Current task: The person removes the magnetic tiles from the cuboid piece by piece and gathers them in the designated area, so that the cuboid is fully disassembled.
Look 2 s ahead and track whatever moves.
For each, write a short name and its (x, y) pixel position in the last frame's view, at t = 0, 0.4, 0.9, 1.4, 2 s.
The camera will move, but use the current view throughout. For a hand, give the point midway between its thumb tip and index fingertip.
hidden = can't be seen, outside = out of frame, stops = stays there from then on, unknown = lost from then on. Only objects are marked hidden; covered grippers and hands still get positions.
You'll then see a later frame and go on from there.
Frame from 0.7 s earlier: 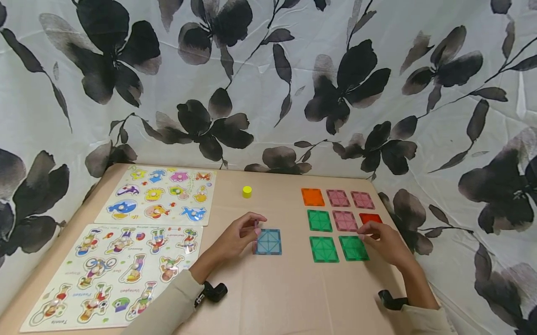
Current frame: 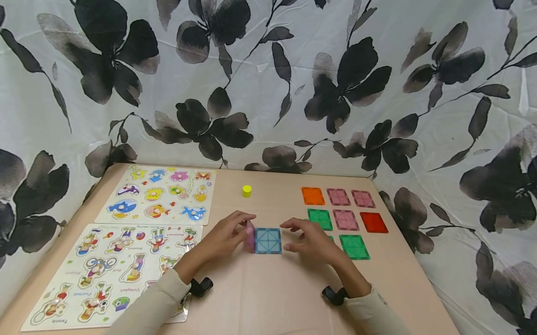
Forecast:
blue square magnetic tile: (268, 240) (267, 241) (275, 243) (312, 239) (363, 241)
pink square magnetic tile: (250, 236) (245, 237) (250, 240) (270, 242) (282, 246)
left hand: (253, 226) (245, 236) (248, 242) (267, 243) (279, 248)
right hand: (281, 239) (266, 246) (274, 247) (312, 243) (365, 244)

